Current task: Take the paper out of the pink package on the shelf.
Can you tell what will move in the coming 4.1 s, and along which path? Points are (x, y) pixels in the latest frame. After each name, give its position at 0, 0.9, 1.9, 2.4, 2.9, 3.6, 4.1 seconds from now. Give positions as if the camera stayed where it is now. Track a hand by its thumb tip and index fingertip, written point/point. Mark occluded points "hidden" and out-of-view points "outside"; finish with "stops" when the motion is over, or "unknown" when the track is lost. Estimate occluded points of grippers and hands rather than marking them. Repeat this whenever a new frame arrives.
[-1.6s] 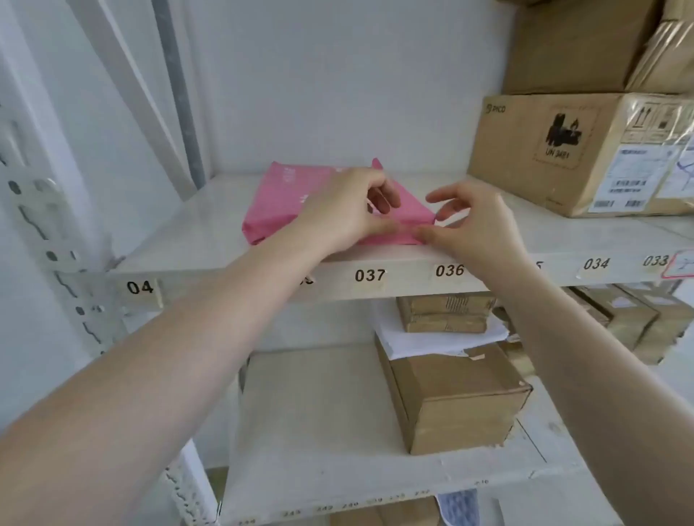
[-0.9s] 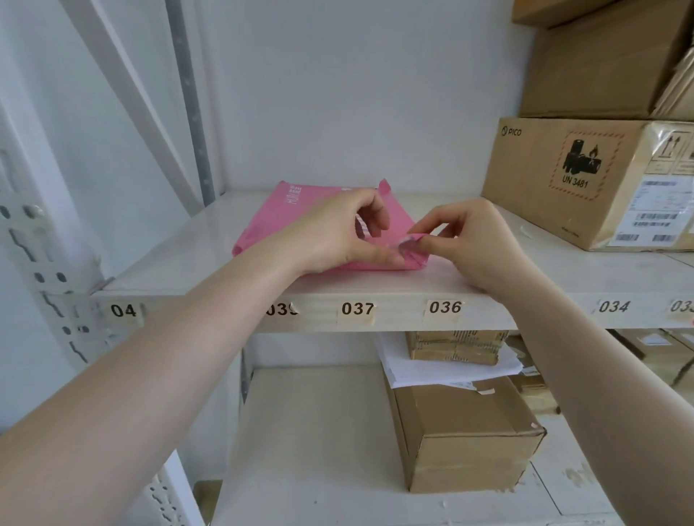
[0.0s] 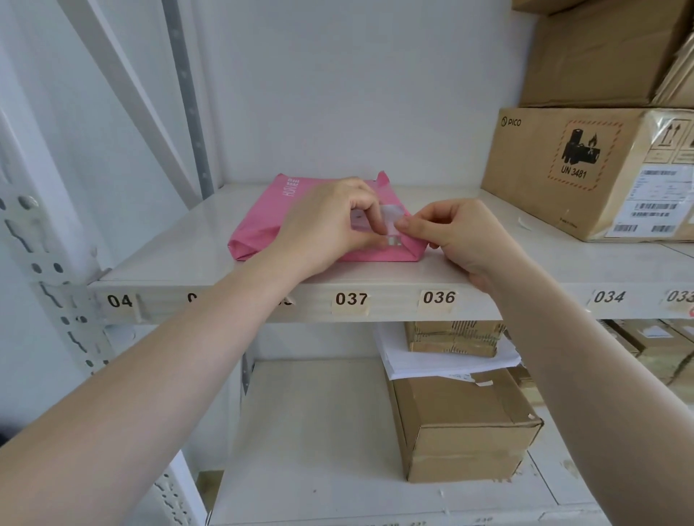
pink paper package: (327, 216) (329, 218) (318, 218) (322, 214) (322, 213) (327, 218) (337, 241)
stack of white paper sheets: hidden hidden (296, 245) (296, 245) (298, 239) (303, 258) (359, 389)
left hand: (397, 243)/(383, 234) (321, 236)/(303, 207) (301, 263)/(298, 240) (287, 218)/(314, 227) (320, 244)/(317, 233) (308, 237)/(299, 241) (311, 395)/(302, 397)
right hand: (394, 219)/(405, 233) (355, 228)/(365, 208) (324, 201)/(341, 200) (324, 248)/(366, 173) (326, 246)/(367, 175) (340, 239)/(378, 185) (441, 329)/(421, 336)

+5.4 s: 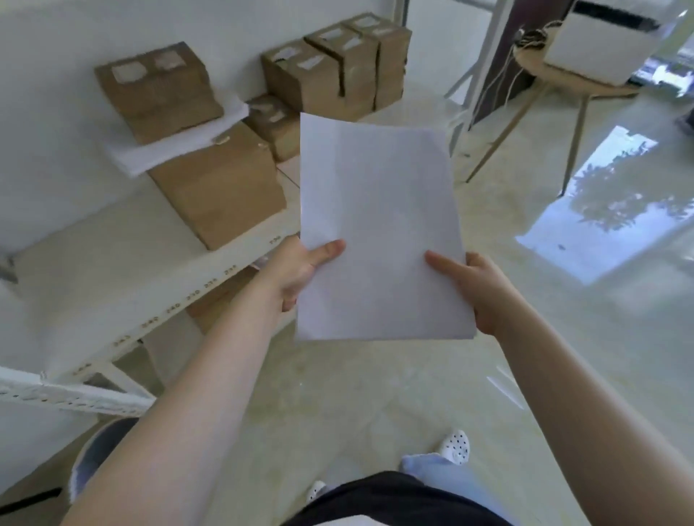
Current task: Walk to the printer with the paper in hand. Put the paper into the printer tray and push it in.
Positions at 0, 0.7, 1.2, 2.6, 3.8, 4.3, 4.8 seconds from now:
stack of white paper sheets: (382, 230) outside outside outside outside outside outside
left hand: (344, 243)/(345, 237) (690, 187)/(688, 187) outside outside outside outside outside/(690, 67)
right hand: (425, 253)/(425, 264) outside outside outside outside outside outside

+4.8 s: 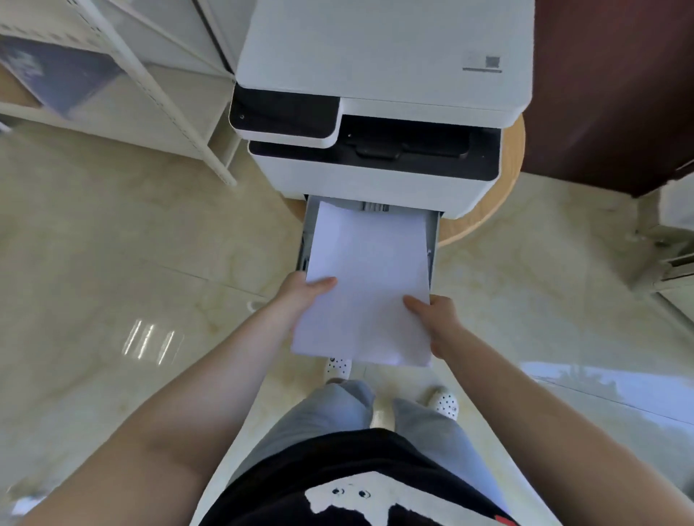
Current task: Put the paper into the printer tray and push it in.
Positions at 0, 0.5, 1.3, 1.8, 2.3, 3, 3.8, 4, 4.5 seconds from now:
stack of white paper sheets: (369, 282) (365, 253) stops
left hand: (340, 281)/(334, 285) (342, 231)/(324, 237) (334, 240)/(318, 221) (328, 227)/(318, 215) (346, 303)/(298, 238) (338, 299)/(307, 241) (333, 255)/(318, 223) (333, 255)/(318, 222) (324, 272)/(307, 235)
right hand: (402, 301)/(404, 309) (398, 257)/(403, 264) (417, 251)/(427, 244) (413, 240)/(425, 230) (374, 306)/(438, 261) (384, 311)/(431, 262) (401, 269)/(422, 236) (398, 268)/(422, 237) (403, 276)/(434, 244)

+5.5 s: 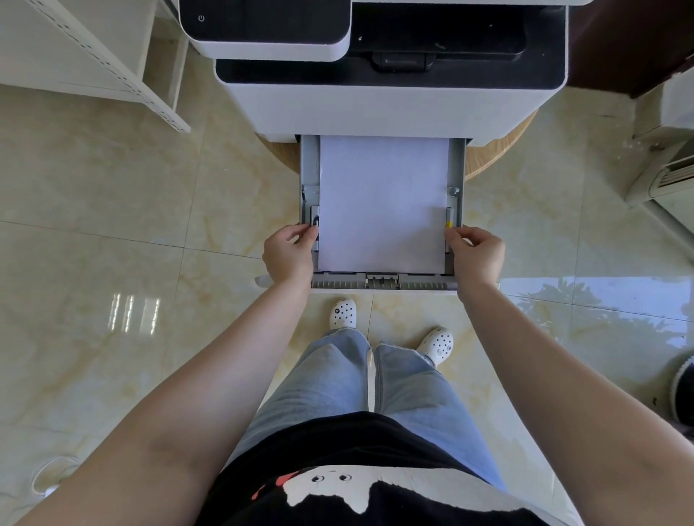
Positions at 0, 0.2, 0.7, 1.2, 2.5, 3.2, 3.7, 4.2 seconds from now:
gray printer paper tray: (381, 212) (381, 212) (381, 212) (381, 212) (381, 207) (380, 174) (379, 149) (377, 140)
left hand: (313, 226)/(310, 225) (312, 227)/(307, 230) (323, 232)/(296, 230) (349, 266)/(296, 219) (357, 282)/(358, 279) (357, 212)/(360, 217) (359, 156)/(357, 172) (360, 136)/(353, 158)
right hand: (448, 232)/(447, 236) (447, 230)/(448, 234) (439, 236)/(464, 232) (410, 268)/(468, 219) (399, 279)/(395, 281) (399, 212)/(394, 216) (396, 157)/(396, 168) (391, 138)/(397, 154)

